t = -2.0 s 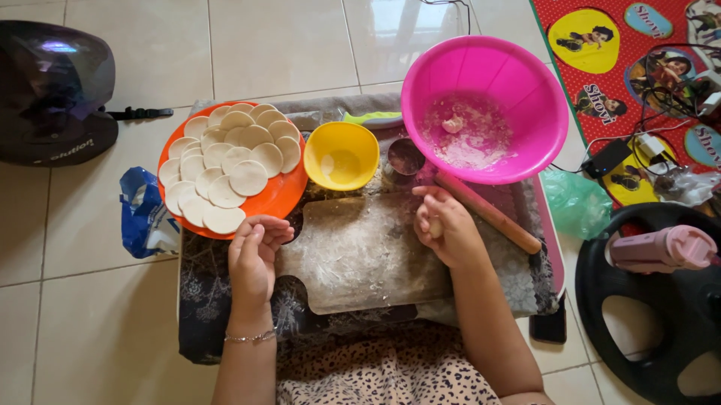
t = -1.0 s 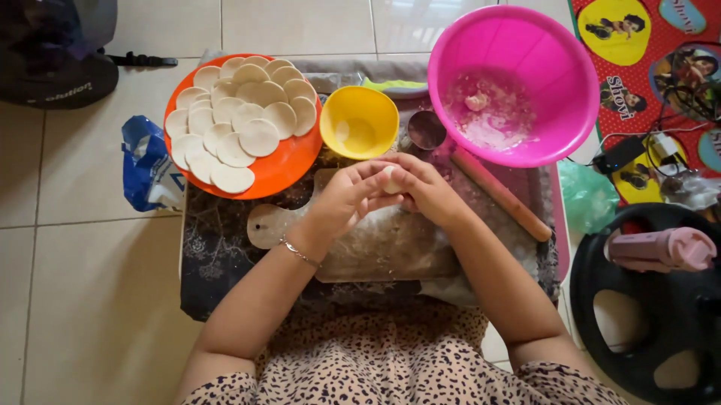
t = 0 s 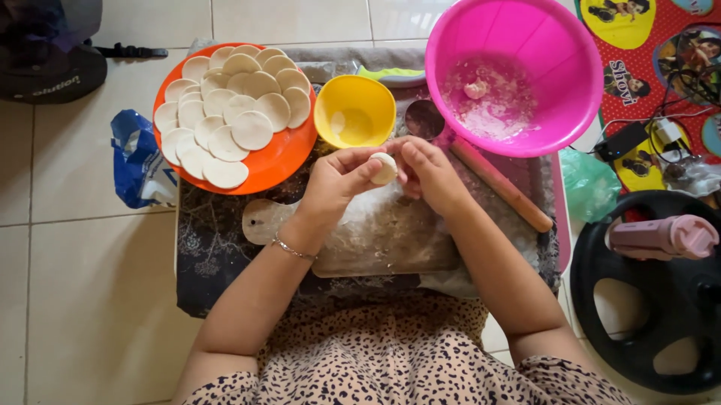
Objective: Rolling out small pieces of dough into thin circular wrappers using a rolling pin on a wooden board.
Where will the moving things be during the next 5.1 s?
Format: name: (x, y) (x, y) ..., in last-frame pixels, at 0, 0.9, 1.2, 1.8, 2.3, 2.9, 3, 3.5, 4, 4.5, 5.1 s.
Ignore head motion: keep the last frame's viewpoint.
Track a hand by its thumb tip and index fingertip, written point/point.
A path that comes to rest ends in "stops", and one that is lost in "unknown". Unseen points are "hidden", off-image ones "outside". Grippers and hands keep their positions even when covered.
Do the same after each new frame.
small piece of white dough: (383, 169) (389, 165) (387, 158) (390, 166) (390, 171) (391, 167) (390, 162) (385, 160) (389, 159) (401, 170) (401, 209)
wooden rolling pin: (501, 185) (501, 185) (501, 185) (501, 185) (501, 185) (501, 185) (501, 185) (501, 185) (501, 185) (501, 185) (500, 168)
left hand: (377, 163)/(380, 146) (382, 168)/(378, 155) (387, 167)/(378, 149) (387, 168)/(381, 150) (388, 172)/(388, 162) (386, 171)/(382, 165) (385, 166)/(379, 164) (392, 178)/(388, 170) (400, 179)/(395, 174) (402, 184)/(398, 188) (392, 217)/(391, 196)
right hand: (406, 145)/(388, 148) (384, 160)/(384, 152) (392, 153)/(391, 145) (388, 160)/(391, 157) (389, 161)/(394, 167) (385, 161)/(389, 165) (384, 166)/(390, 165) (393, 165)/(399, 163) (386, 166)/(394, 169) (392, 168)/(400, 177) (485, 182)/(510, 168)

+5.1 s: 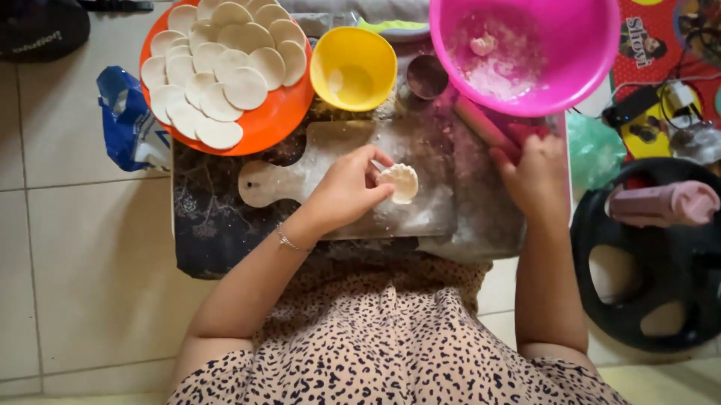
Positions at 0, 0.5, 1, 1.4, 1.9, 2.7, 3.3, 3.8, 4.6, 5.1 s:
small piece of white dough: (399, 183) (386, 180) (386, 180) (386, 180) (386, 180) (386, 180) (386, 180) (386, 180) (391, 180) (379, 184)
wooden rolling pin: (501, 143) (391, 186) (389, 180) (389, 177) (387, 187) (388, 198) (387, 207) (386, 185) (436, 217) (457, 166)
left hand: (390, 192)/(388, 170) (372, 153)/(354, 119) (363, 158)/(340, 103) (362, 150)/(337, 97) (358, 171)/(340, 119) (362, 187)/(340, 140) (362, 201)/(343, 155) (364, 165)/(339, 115) (380, 182)/(378, 155) (368, 195)/(359, 196)
right hand: (485, 158)/(512, 144) (407, 196)/(405, 176) (417, 151)/(427, 119) (417, 148)/(436, 113) (415, 170)/(434, 132) (414, 185)/(436, 146) (414, 200)/(439, 159) (409, 157)/(437, 118) (468, 226)/(473, 208) (480, 192)/(494, 169)

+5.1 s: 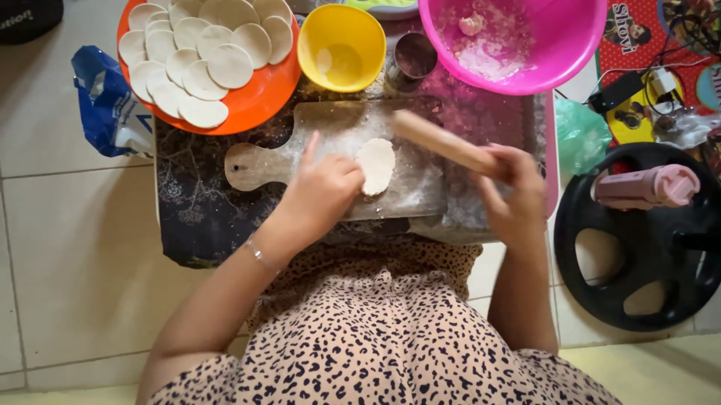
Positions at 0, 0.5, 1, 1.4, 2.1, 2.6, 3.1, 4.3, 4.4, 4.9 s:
small piece of white dough: (376, 166) (372, 164) (378, 140) (369, 159) stops
wooden rolling pin: (455, 147) (420, 138) (454, 126) (417, 136) (376, 165) (377, 163) (373, 174) (375, 183) (376, 185) (372, 196)
left hand: (365, 177)/(356, 179) (379, 189)/(361, 152) (374, 144)/(365, 139) (365, 177)/(362, 170) (342, 139)/(325, 74) (349, 133)/(322, 79) (348, 155)/(325, 100) (336, 161)/(322, 105) (334, 165)/(320, 108) (335, 178)/(316, 131)
right hand: (476, 174)/(491, 151) (452, 163)/(458, 138) (475, 159)/(489, 137) (446, 163)/(452, 139) (404, 145)/(417, 98) (403, 140)/(421, 96) (395, 153)/(413, 112) (410, 170)/(414, 114) (410, 174)/(414, 117) (403, 174)/(418, 134)

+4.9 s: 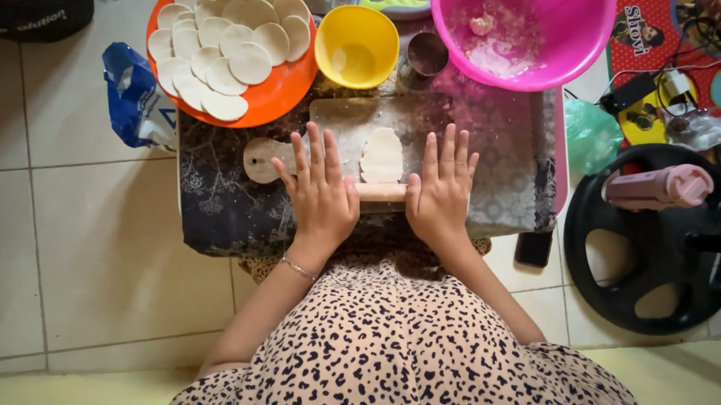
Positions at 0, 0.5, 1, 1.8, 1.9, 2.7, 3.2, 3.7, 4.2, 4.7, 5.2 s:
wooden rolling pin: (382, 192) (379, 174) (379, 182) (385, 198) (387, 203) (387, 167) (385, 177) (387, 169) (385, 188) (480, 127) (476, 126)
left hand: (346, 174)/(329, 129) (352, 156)/(328, 109) (379, 196)/(366, 168) (379, 211)/(372, 188) (381, 213)/(373, 190) (367, 161)/(351, 137) (355, 159)/(341, 107) (362, 140)/(342, 92) (358, 151)/(349, 107) (389, 150)/(385, 121) (385, 142)/(385, 131)
right hand: (413, 172)/(428, 133) (400, 170)/(418, 123) (471, 150)/(474, 126) (463, 176)/(481, 143) (463, 175)/(481, 143) (411, 144)/(425, 107) (409, 154)/(423, 113) (407, 137)/(424, 96) (396, 202)/(398, 172) (496, 166)/(503, 153) (493, 165)/(497, 152)

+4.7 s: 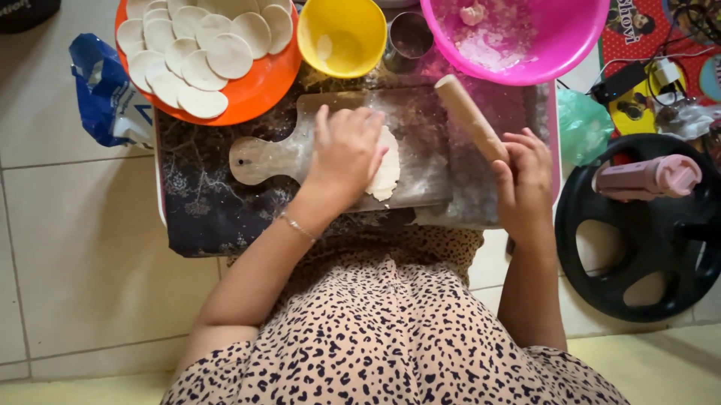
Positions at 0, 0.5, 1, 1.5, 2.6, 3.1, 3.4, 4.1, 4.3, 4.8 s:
small piece of white dough: (385, 165) (385, 167) (421, 97) (364, 144) (358, 147) stops
wooden rolling pin: (475, 124) (471, 122) (489, 114) (462, 104) (363, 153) (359, 158) (361, 153) (362, 163) (363, 152) (364, 161)
left hand: (383, 148)/(379, 118) (379, 139)/(379, 128) (404, 102)/(403, 98) (337, 149)/(337, 152) (339, 107)/(318, 69) (340, 116)/(307, 65) (345, 110)/(306, 57) (351, 142)/(318, 90) (349, 118)/(314, 66) (352, 138)/(322, 85)
right hand: (492, 164)/(498, 150) (489, 162)/(493, 149) (503, 158)/(504, 143) (480, 145)/(484, 131) (387, 131)/(393, 103) (381, 128)/(393, 86) (378, 124)/(387, 82) (379, 146)/(387, 103) (378, 125)/(388, 83) (380, 140)/(390, 96)

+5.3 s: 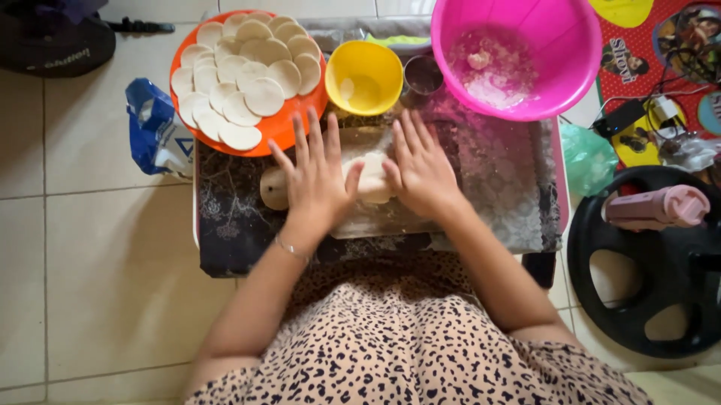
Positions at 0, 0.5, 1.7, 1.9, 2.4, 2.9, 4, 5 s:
right hand: (383, 164)/(397, 124) (381, 165)/(394, 130) (383, 153)/(393, 113) (387, 171)/(396, 132) (390, 170)/(402, 132) (398, 160)/(409, 120) (390, 174)/(402, 134) (403, 159)/(393, 120)

